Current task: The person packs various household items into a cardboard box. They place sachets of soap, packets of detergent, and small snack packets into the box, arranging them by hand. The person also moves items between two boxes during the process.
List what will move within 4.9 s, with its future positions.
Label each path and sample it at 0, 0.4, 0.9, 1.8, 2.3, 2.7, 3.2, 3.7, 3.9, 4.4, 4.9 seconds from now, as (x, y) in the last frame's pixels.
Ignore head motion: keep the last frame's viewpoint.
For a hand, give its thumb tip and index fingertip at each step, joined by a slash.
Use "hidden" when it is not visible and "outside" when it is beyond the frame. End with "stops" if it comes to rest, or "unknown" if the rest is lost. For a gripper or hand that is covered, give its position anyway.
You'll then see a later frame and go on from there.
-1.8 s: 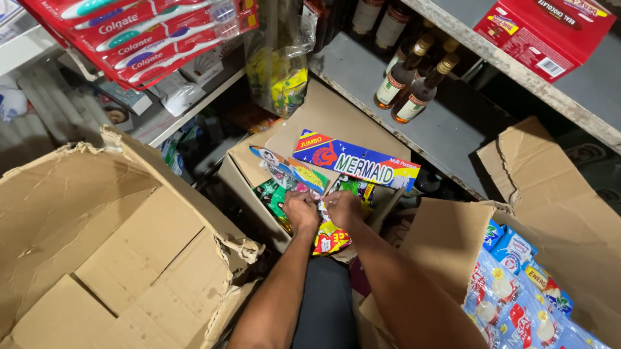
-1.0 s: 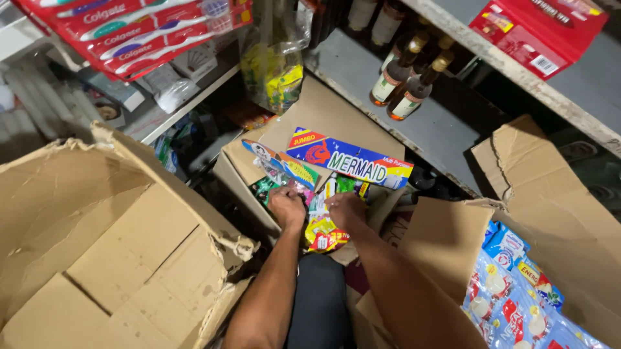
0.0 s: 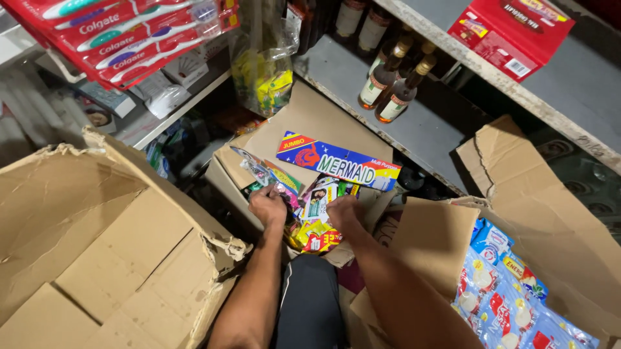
clear packet with colorful header card: (268, 175) (269, 176) (277, 187) (277, 187) (277, 187) (266, 184) hidden hidden hidden (270, 191) hidden
white and green sachet strip: (318, 200) (321, 196) (334, 194) (331, 199) (344, 199) (344, 203) (341, 206) (342, 207) (341, 206) (329, 214) (331, 225)
pink sachet strip: (292, 200) (292, 200) (292, 200) (292, 200) (292, 200) (319, 188) (310, 191) (309, 191) (308, 191) (310, 190) (308, 195)
left hand: (274, 189)/(272, 183) (277, 192)/(265, 184) (314, 218)/(323, 192) (319, 226)/(312, 195) (310, 222)/(316, 200) (322, 196)/(311, 202) (297, 198)/(293, 194) (296, 200)/(293, 196) (297, 199)/(293, 196) (315, 200)/(303, 194) (313, 205)/(300, 199)
right hand: (329, 213)/(329, 208) (334, 206)/(336, 203) (334, 202)/(334, 205) (336, 204)/(335, 204) (358, 204)/(357, 207) (353, 214)/(354, 215) (358, 215)/(361, 218) (362, 215)/(364, 216) (367, 214)/(370, 216) (328, 216)/(339, 215) (317, 196)/(320, 190)

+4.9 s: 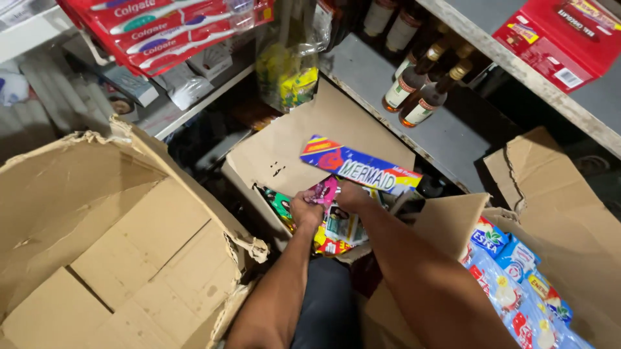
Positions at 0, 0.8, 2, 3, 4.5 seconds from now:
white and green sachet strip: (343, 224) (340, 229) (338, 234) (338, 231) (390, 232)
pink sachet strip: (323, 192) (329, 185) (334, 191) (331, 208) (372, 332)
left hand: (327, 202)/(315, 196) (329, 199)/(324, 191) (323, 201)/(318, 190) (324, 210)/(318, 198) (308, 197)/(308, 192)
right hand: (331, 194)/(334, 188) (337, 207)/(348, 202) (326, 214)/(349, 210) (334, 226)/(352, 214) (412, 218)/(409, 209)

